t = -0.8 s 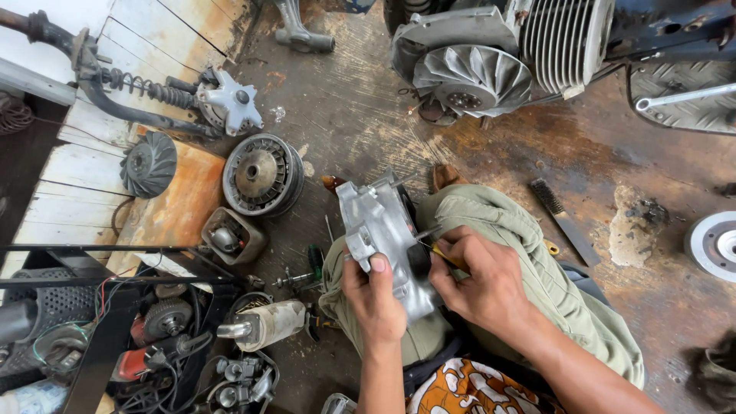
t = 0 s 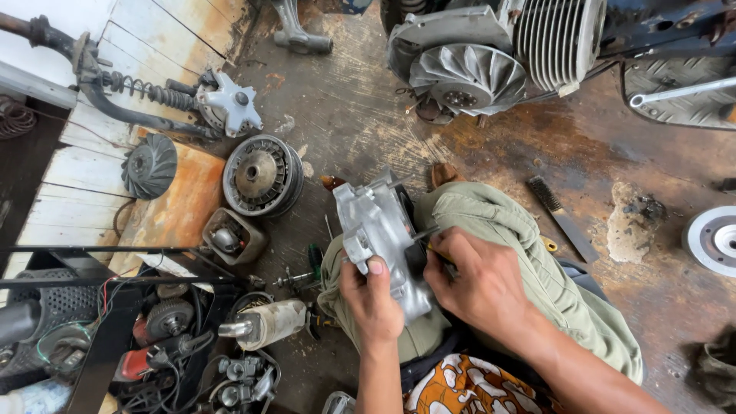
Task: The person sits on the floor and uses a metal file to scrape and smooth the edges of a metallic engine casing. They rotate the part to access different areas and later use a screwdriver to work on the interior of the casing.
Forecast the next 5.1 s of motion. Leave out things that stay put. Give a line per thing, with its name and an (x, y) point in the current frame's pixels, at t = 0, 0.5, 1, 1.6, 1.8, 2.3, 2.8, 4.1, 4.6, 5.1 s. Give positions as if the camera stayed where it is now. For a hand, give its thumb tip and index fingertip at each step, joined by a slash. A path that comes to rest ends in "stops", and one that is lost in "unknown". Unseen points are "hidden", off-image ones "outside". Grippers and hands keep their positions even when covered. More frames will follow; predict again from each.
silver metal engine casing: (385, 244) (388, 249) (387, 249) (389, 248) (390, 249) (389, 250) (387, 253) (374, 252) (394, 264) (396, 262)
yellow-handled scraping tool: (440, 253) (457, 260) (457, 262) (455, 267) (454, 270) (450, 270) (464, 277) (450, 225) (434, 228) (440, 225)
left hand: (377, 264)/(381, 238) (375, 272)/(379, 245) (374, 274)/(376, 246) (378, 276)/(379, 248) (382, 278)/(381, 246) (387, 279)/(389, 252) (376, 286)/(382, 265) (334, 229)/(326, 216) (356, 210)/(365, 204) (356, 206)/(370, 203)
right hand: (433, 259)/(443, 257) (445, 269)/(446, 262) (444, 271)/(444, 267) (443, 274)/(447, 267) (441, 281)/(452, 274) (440, 281)/(448, 270) (445, 281)/(446, 277) (427, 238)/(428, 217) (409, 234)/(408, 229) (412, 230)/(408, 226)

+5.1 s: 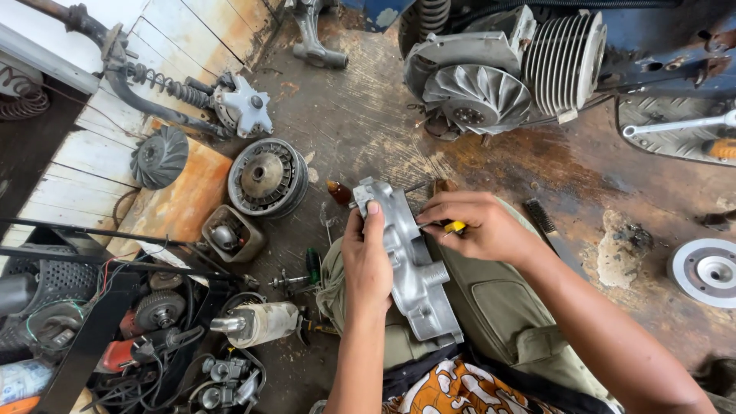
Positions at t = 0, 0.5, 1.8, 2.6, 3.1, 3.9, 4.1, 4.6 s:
silver metal engine casing: (407, 259) (412, 258) (413, 262) (410, 266) (409, 267) (407, 268) (408, 269) (392, 266)
yellow-handled scraping tool: (453, 227) (447, 229) (478, 246) (459, 248) (458, 249) (450, 244) (452, 243) (459, 255)
left hand: (376, 201)/(386, 202) (384, 203)/(395, 208) (392, 219)/(393, 213) (386, 229)/(387, 220) (384, 225)/(382, 214) (382, 229)/(377, 213) (379, 235)/(376, 220) (341, 243)/(369, 213)
right hand: (425, 229)/(423, 226) (425, 229)/(437, 233) (466, 239)/(471, 227) (443, 249)/(461, 259) (442, 249)/(460, 263) (448, 243)/(462, 261) (452, 242)/(462, 262) (447, 257)/(454, 250)

